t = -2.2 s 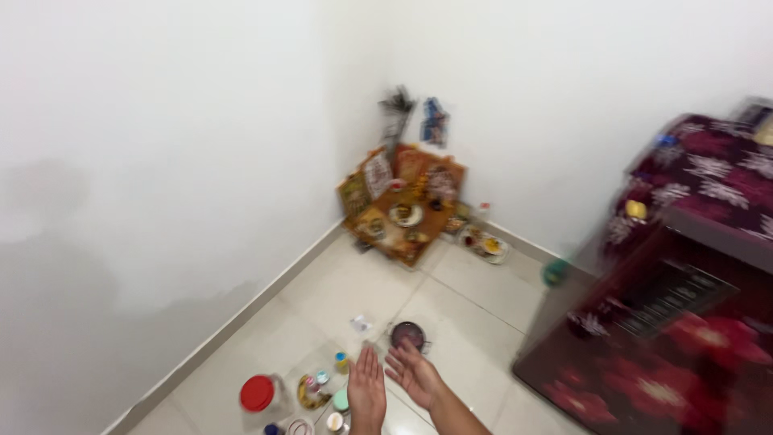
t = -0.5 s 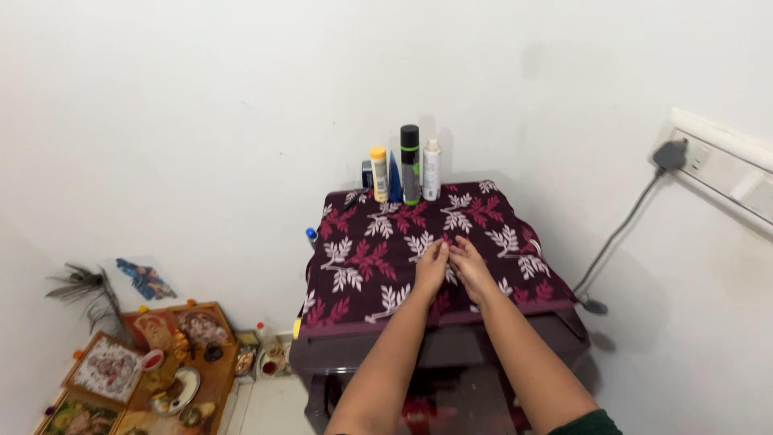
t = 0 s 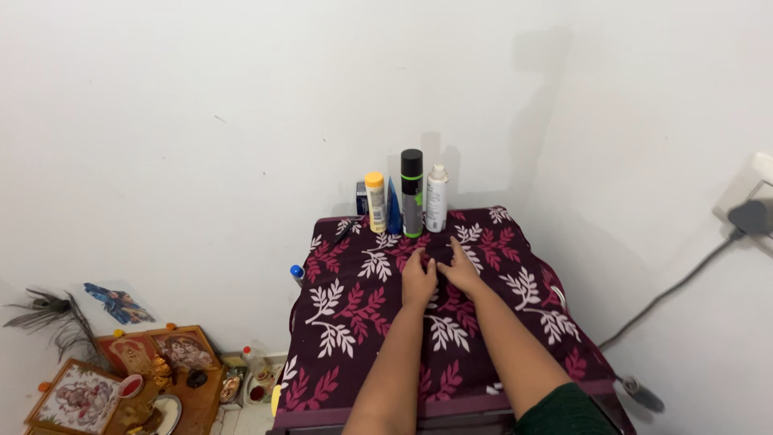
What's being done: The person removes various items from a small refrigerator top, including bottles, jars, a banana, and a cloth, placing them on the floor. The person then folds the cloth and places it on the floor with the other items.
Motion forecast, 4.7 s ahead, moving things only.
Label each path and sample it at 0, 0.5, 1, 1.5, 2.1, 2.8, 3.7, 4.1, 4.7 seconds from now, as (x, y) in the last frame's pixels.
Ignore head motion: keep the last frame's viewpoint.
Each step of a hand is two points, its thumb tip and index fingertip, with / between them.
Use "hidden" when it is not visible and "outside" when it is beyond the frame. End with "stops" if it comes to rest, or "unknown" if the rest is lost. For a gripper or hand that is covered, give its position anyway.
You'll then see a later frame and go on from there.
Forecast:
white spray bottle: (436, 199) (436, 199) (445, 203) (415, 231) (408, 225) (417, 234) outside outside hidden
black and green spray can: (412, 193) (412, 193) (412, 193) (412, 193) (435, 191) (455, 220) (433, 296) outside outside
left hand: (432, 260)/(422, 248) (429, 246)/(415, 235) (433, 245)/(410, 232) (435, 245)/(410, 236) (427, 242)/(398, 230) (432, 259)/(412, 243) (389, 430)/(345, 399) outside outside
right hand: (438, 264)/(454, 237) (436, 205)/(462, 183) (434, 229)/(445, 204) (426, 219)/(440, 195) (422, 230)/(434, 216) (437, 259)/(458, 237) (418, 290)/(438, 262) unknown

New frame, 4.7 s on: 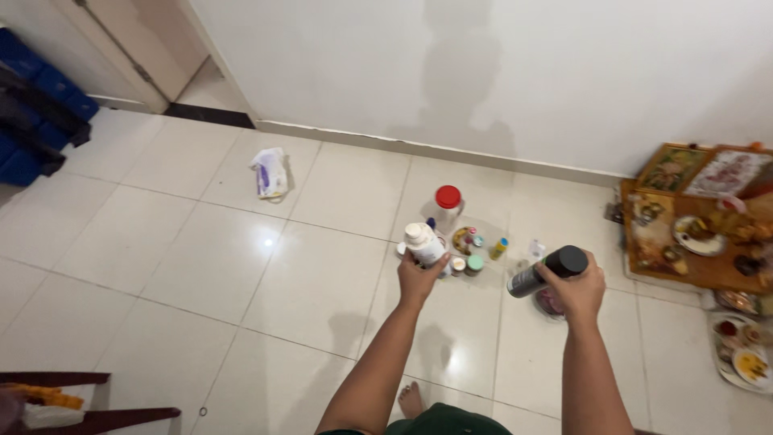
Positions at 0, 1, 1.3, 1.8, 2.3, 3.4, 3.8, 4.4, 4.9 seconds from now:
white spray bottle: (424, 244) (376, 186) (381, 178) (377, 206) (380, 220) hidden hidden hidden hidden
black and green spray can: (547, 272) (426, 165) (409, 164) (395, 176) (394, 184) (372, 161) hidden hidden hidden
left hand: (448, 256)/(427, 242) (389, 189)/(371, 179) (387, 180)/(374, 173) (382, 210)/(375, 202) (384, 224)/(379, 216) (416, 178)/(412, 163) (467, 234)/(482, 214) (573, 421)/(601, 414) outside
right hand: (539, 266)/(566, 257) (423, 189)/(435, 177) (409, 191)/(418, 180) (397, 204)/(401, 194) (395, 209)/(398, 200) (424, 197)/(447, 191) (472, 235)/(497, 240) (583, 421)/outside outside

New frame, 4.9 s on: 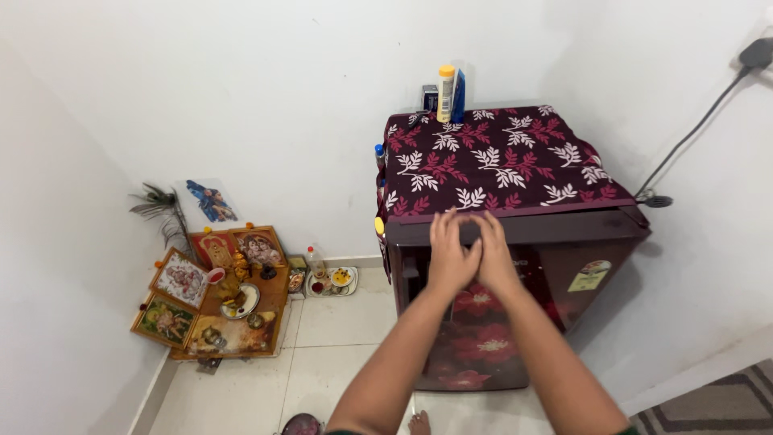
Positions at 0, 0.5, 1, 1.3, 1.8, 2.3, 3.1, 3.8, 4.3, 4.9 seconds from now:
small navy and pink box: (430, 98) (430, 98) (430, 98) (425, 95) (427, 96) (414, 80) (445, 116) (436, 137) (442, 141) (437, 152)
black razor: (415, 120) (415, 120) (415, 120) (415, 120) (415, 120) (415, 120) (415, 120) (412, 133) (420, 136) (404, 145)
left hand: (478, 243)/(464, 220) (441, 183)/(427, 164) (421, 126)/(414, 113) (426, 112)/(419, 99) (431, 108)/(425, 103) (400, 98)/(394, 92) (402, 141)/(398, 136) (429, 151)/(423, 142) (437, 154)/(429, 148) (421, 161)/(422, 159)
right hand: (465, 248)/(473, 216) (463, 198)/(474, 180) (474, 137)/(482, 134) (468, 137)/(475, 136) (470, 136)/(477, 132) (474, 125)/(480, 122) (448, 130)/(448, 112) (435, 154)/(435, 141) (439, 150)/(454, 125) (446, 162)/(458, 143)

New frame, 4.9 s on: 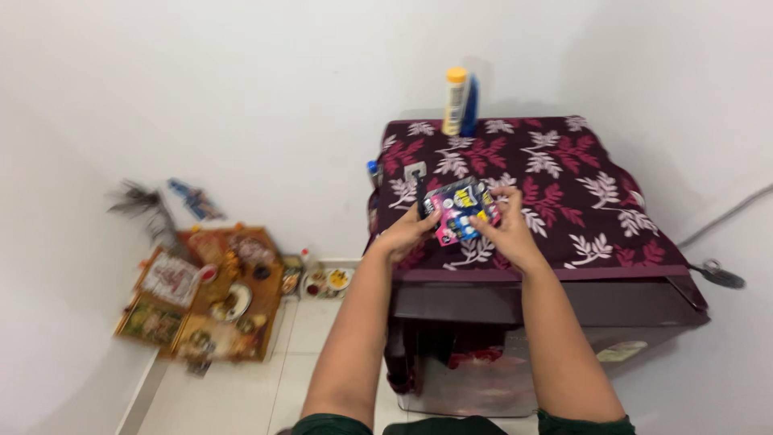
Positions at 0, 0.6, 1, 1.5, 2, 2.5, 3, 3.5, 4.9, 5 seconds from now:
small navy and pink box: (461, 210) (339, 368) outside outside outside outside outside outside hidden hidden
black razor: (419, 187) (278, 404) outside outside outside outside outside outside hidden hidden
left hand: (439, 211)/(441, 200) (308, 379)/(312, 350) outside outside outside outside outside outside (303, 411)/(295, 383) (340, 397)/(327, 366)
right hand: (473, 220)/(491, 192) (360, 371)/(350, 334) outside outside outside outside outside outside (315, 401)/(328, 362) (353, 378)/(366, 343)

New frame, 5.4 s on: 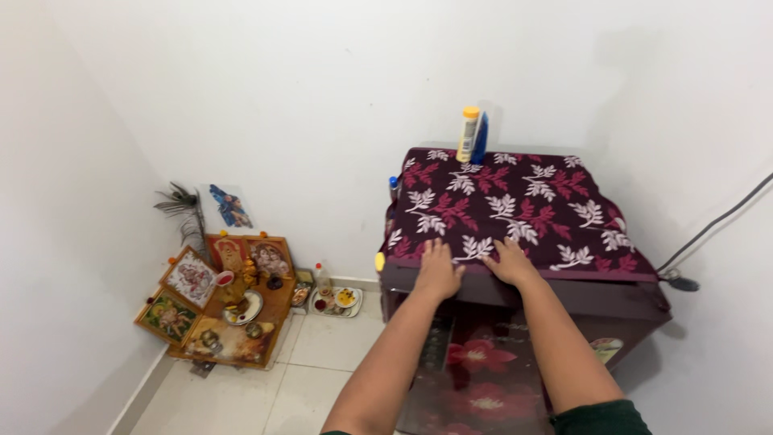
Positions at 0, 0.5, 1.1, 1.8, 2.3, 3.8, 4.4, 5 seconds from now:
yellow-capped bottle: (467, 134) (467, 134) (467, 134) (484, 136) (476, 155) outside outside outside
blue tube: (481, 139) (481, 139) (481, 139) (500, 140) (496, 158) outside outside outside
left hand: (462, 268)/(443, 242) (466, 233)/(443, 217) (478, 181)/(461, 165) (485, 169)/(474, 157) (480, 186)/(467, 176) outside outside outside
right hand: (481, 257)/(494, 235) (492, 232)/(511, 213) (478, 194)/(501, 174) (486, 176)/(495, 165) (477, 189)/(487, 178) outside outside outside

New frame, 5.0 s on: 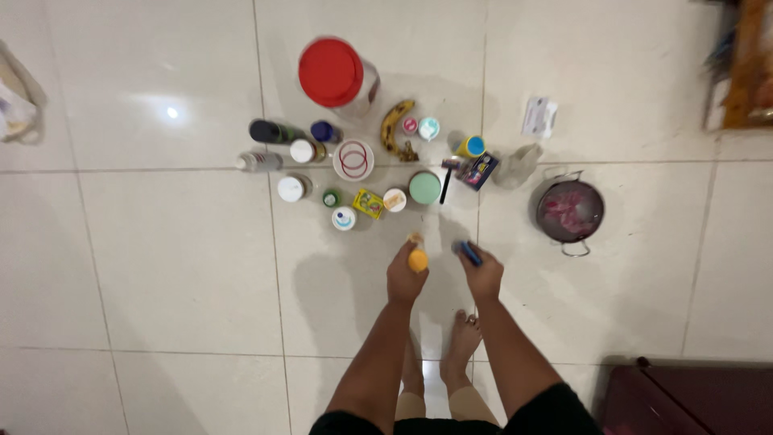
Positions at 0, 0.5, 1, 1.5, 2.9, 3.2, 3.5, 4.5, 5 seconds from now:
yellow-capped bottle: (417, 255) (411, 210) (418, 231) (418, 231) hidden hidden hidden hidden hidden
blue tube: (467, 253) (447, 197) (456, 219) (456, 219) hidden hidden hidden hidden hidden
left hand: (424, 267)/(412, 243) (419, 221)/(405, 201) (469, 312)/(441, 273) outside unknown
right hand: (460, 252)/(471, 241) (451, 207)/(453, 199) (482, 300)/(490, 278) outside outside outside outside outside outside

